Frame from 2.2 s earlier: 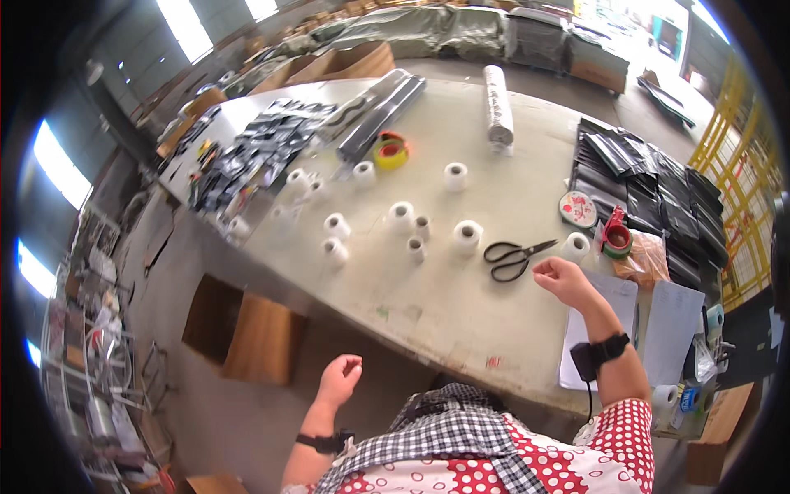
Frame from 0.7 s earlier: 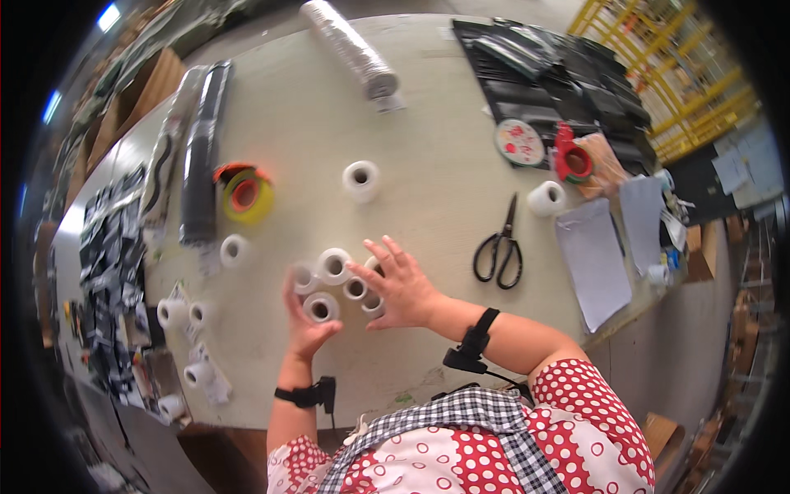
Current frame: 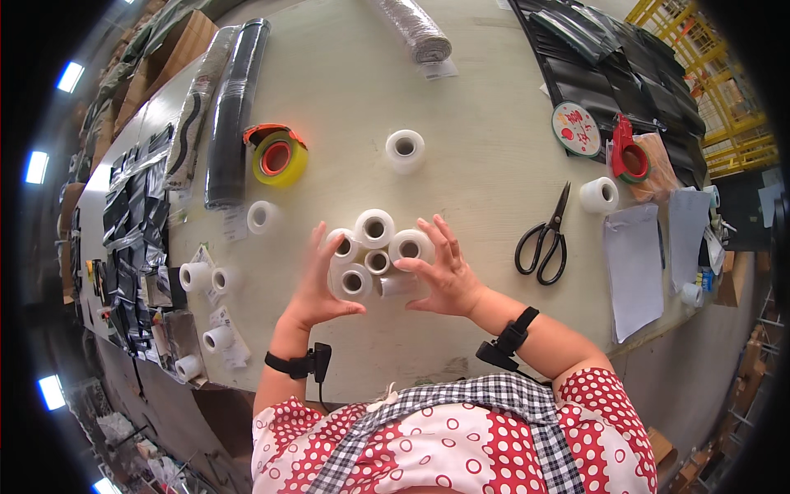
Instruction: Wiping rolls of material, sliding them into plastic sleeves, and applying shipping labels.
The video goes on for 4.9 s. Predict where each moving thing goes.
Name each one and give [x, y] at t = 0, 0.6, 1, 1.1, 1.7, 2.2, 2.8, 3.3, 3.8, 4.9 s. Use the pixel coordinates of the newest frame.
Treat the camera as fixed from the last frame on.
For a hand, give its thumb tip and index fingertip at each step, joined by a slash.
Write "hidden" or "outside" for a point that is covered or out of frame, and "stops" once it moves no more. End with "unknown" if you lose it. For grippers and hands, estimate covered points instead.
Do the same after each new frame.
bunch of white film rolls: [375, 253] [381, 252] [386, 251] [389, 249] [389, 248] [376, 247] [447, 262] [653, 250] [665, 212] [669, 196]
white film roll: [353, 282] hidden hidden hidden hidden hidden hidden [333, 247] stops
stack of white papers: [634, 269] [634, 269] [634, 269] [634, 269] [634, 269] [627, 280] [677, 322] [703, 357] [640, 314] [651, 308]
blue pen: hidden hidden [659, 246] [659, 246] [659, 246] [659, 246] [659, 246] [659, 246] [659, 246] [703, 235]
left hand: [367, 308]/[342, 236] [377, 286]/[378, 261] [405, 286]/[394, 245] [404, 277]/[392, 241] [384, 272]/[396, 239] [366, 280]/[379, 244] [409, 291]/[437, 266] [626, 256]/[638, 262] [647, 222]/[653, 223] [632, 211]/[646, 183]
right hand: [415, 293]/[407, 264] [416, 303]/[411, 280] [414, 292]/[418, 268] [415, 294]/[421, 269] [609, 243]/[619, 214] [619, 239]/[615, 229] [665, 327]/[670, 329] [698, 367]/[706, 364] [621, 280]/[617, 272] [707, 240]/[703, 237]

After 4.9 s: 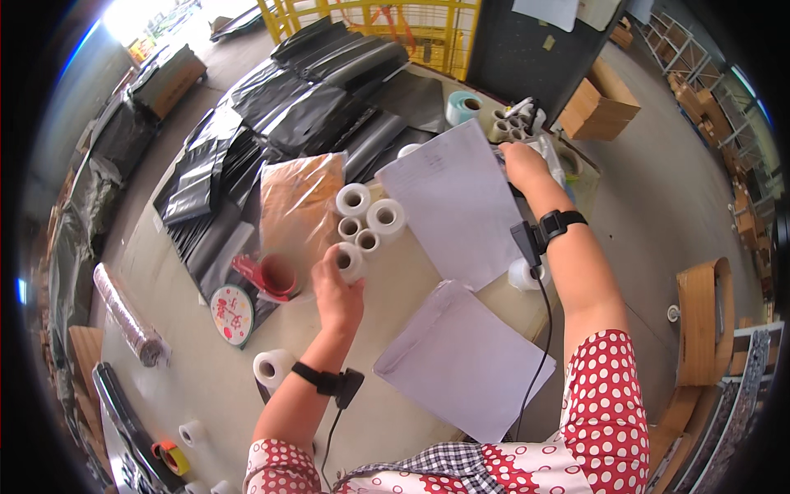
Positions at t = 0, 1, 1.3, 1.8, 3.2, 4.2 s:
stack of white papers: [464, 361] [464, 361] [464, 361] [464, 361] [455, 327] [452, 314]
black scissors: [278, 421] [278, 421] [278, 421] [278, 421] [280, 412] [477, 382]
blue pen: [500, 154] [519, 127] [532, 118] [533, 113] hidden hidden
left hand: [360, 281]/[335, 247] [382, 386]/[368, 359] [387, 381]/[375, 357] [390, 379]/[380, 356] [316, 423]/[272, 415] [373, 315]/[340, 301]
right hand: [509, 154]/[505, 154] [529, 127]/[525, 129] [536, 125]/[532, 121] [542, 128]/[537, 121] [426, 356]/[414, 313] [471, 401]/[472, 377]

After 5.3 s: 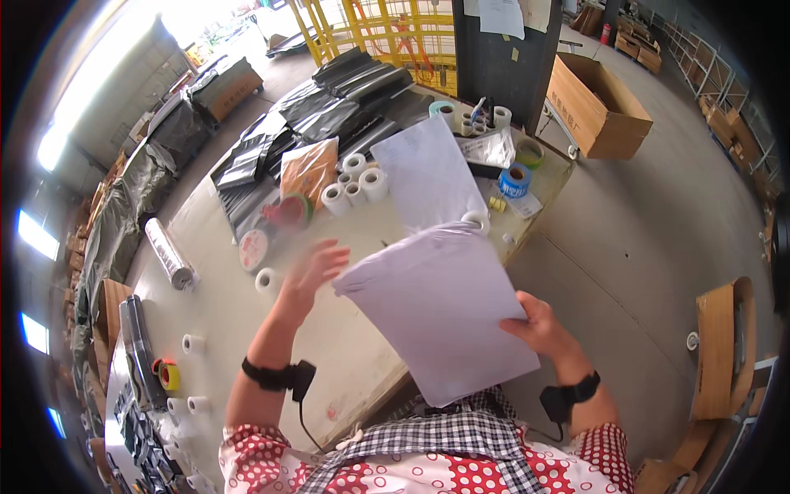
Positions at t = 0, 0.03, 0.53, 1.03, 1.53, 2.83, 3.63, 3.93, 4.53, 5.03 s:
white film roll: [193, 343] [193, 343] [193, 343] [193, 343] [193, 343] [193, 343] [193, 343] [193, 343] [227, 318] [361, 202]
white film roll: [268, 282] [268, 282] [268, 282] [268, 282] [268, 282] [268, 282] [276, 282] [214, 331] [242, 327] [376, 220]
white film roll: [175, 402] [175, 402] [175, 402] [175, 402] [175, 402] [175, 402] [193, 390] [191, 388] [223, 342] [342, 221]
white film roll: [199, 404] [199, 404] [199, 404] [199, 404] [199, 404] [199, 404] [199, 404] [217, 398] [243, 359] [359, 242]
stack of white papers: [442, 309] [454, 298] [545, 251] [544, 316] [539, 399] hidden hidden hidden hidden hidden
white paper sheet: [430, 173] [430, 173] [430, 157] [526, 197] [509, 460] hidden hidden hidden hidden hidden
left hand: [332, 277]/[330, 254] [350, 244]/[343, 221] [380, 130]/[372, 124] [421, 199]/[413, 183] [513, 383]/[522, 394] [296, 419]/[279, 411] [197, 388]/[198, 384] [234, 392]/[203, 387] [268, 365]/[231, 334] [381, 261]/[351, 213]
right hand: [494, 329]/[490, 309] [512, 321]/[511, 300] [586, 274]/[585, 258] [611, 333]/[611, 308] [564, 413]/[563, 404] [481, 346]/[480, 343] [301, 283]/[283, 255] [242, 328]/[209, 312] [263, 334]/[244, 318] [383, 236]/[371, 206]

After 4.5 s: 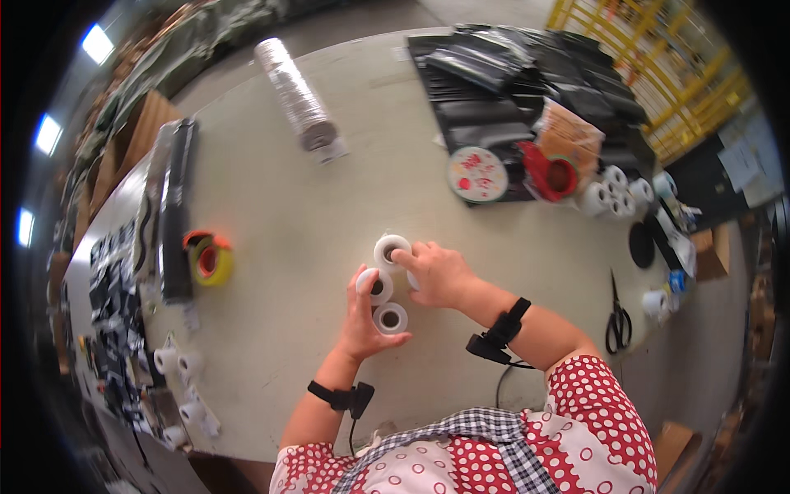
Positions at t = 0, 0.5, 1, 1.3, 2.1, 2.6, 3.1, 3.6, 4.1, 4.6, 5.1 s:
white film roll: [393, 252] [606, 227] [637, 219] [637, 219] [637, 219] [637, 219] [637, 219] [637, 219] [637, 219] [637, 219] hidden
white film roll: [416, 278] [604, 252] [647, 254] stops
white film roll: [374, 285] [597, 234] [626, 232] [639, 239] [630, 240] stops
white film roll: [390, 320] [591, 263] [624, 262] [639, 264] stops
round coaster with red print: [476, 174] [476, 174] [476, 174] [476, 174] [569, 196] [600, 270] stops
plastic-wrapped pinkish mat roll: [295, 95] [295, 95] [295, 95] [295, 95] [295, 95] [295, 95] [293, 94] [300, 88] [288, 106] [399, 368] [375, 413]
white shipping label: [331, 151] [331, 151] [331, 151] [331, 151] [331, 151] [331, 151] [335, 149] [338, 145] [313, 163] [326, 261] [348, 357]
left hand: [414, 336]/[378, 272] [586, 288]/[591, 227] [620, 282]/[624, 228] [623, 285]/[625, 232] [564, 234]/[562, 219] [342, 164]/[304, 169] [317, 162]/[312, 168] [324, 136]/[287, 145] [298, 152]/[265, 174] [385, 454]/[392, 448] [411, 465]/[407, 449]
right hand: [420, 291]/[404, 258] [591, 262]/[603, 232] [604, 339]/[619, 326] [607, 342]/[625, 329] [560, 355]/[572, 337] [564, 358]/[576, 339] [569, 349]/[576, 340] [562, 364]/[575, 345] [555, 359]/[569, 340] [538, 341]/[555, 322] [467, 400]/[469, 373]

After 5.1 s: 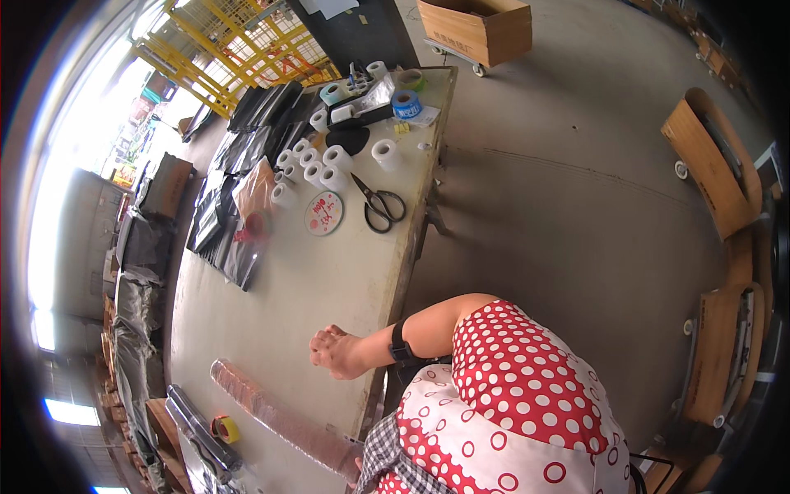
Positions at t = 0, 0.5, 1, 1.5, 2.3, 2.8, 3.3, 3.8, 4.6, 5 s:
plastic-wrapped pinkish mat roll: [284, 420] [294, 416] [291, 407] [288, 399] [297, 402] stops
white shipping label: [303, 409] [373, 442] [385, 445] outside [297, 489] outside stops
small white film roll: hidden hidden outside outside [262, 486] outside stops
left hand: [378, 440]/[372, 431] [371, 451]/[365, 450] [386, 444]/[379, 444] [365, 493]/outside [320, 485]/[320, 486] outside outside [472, 489]/[475, 490] [544, 467]/[536, 471] [538, 445]/[534, 443]
right hand: [336, 372]/[319, 357] [364, 443]/[348, 432] [351, 457]/[334, 411] [341, 426]/[312, 397] [278, 482]/[261, 474] [307, 489]/[288, 481] outside [472, 460]/[467, 452] [524, 423]/[517, 415] [525, 386]/[518, 378]

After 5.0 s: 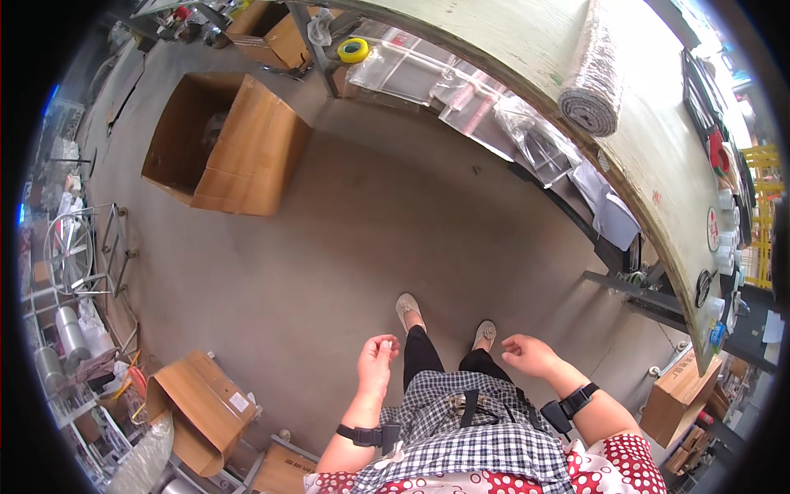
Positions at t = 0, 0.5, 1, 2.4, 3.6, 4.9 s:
plastic-wrapped pinkish mat roll: [595, 68] [595, 68] [595, 68] [595, 68] [563, 69] [609, 102]
white cloth: [321, 27] [321, 27] [321, 27] [721, 250] [612, 1] [625, 17]
left hand: [387, 344]/[390, 338] [314, 344]/[309, 335] [279, 306]/[279, 305] [428, 203]/[421, 152] [496, 185]/[448, 135] [503, 184]/[485, 114]
right hand: [503, 356]/[504, 344] [431, 258]/[432, 243] [342, 75]/[363, 75] [633, 258]/[628, 242] [529, 93]/[514, 73] [559, 126]/[553, 107]

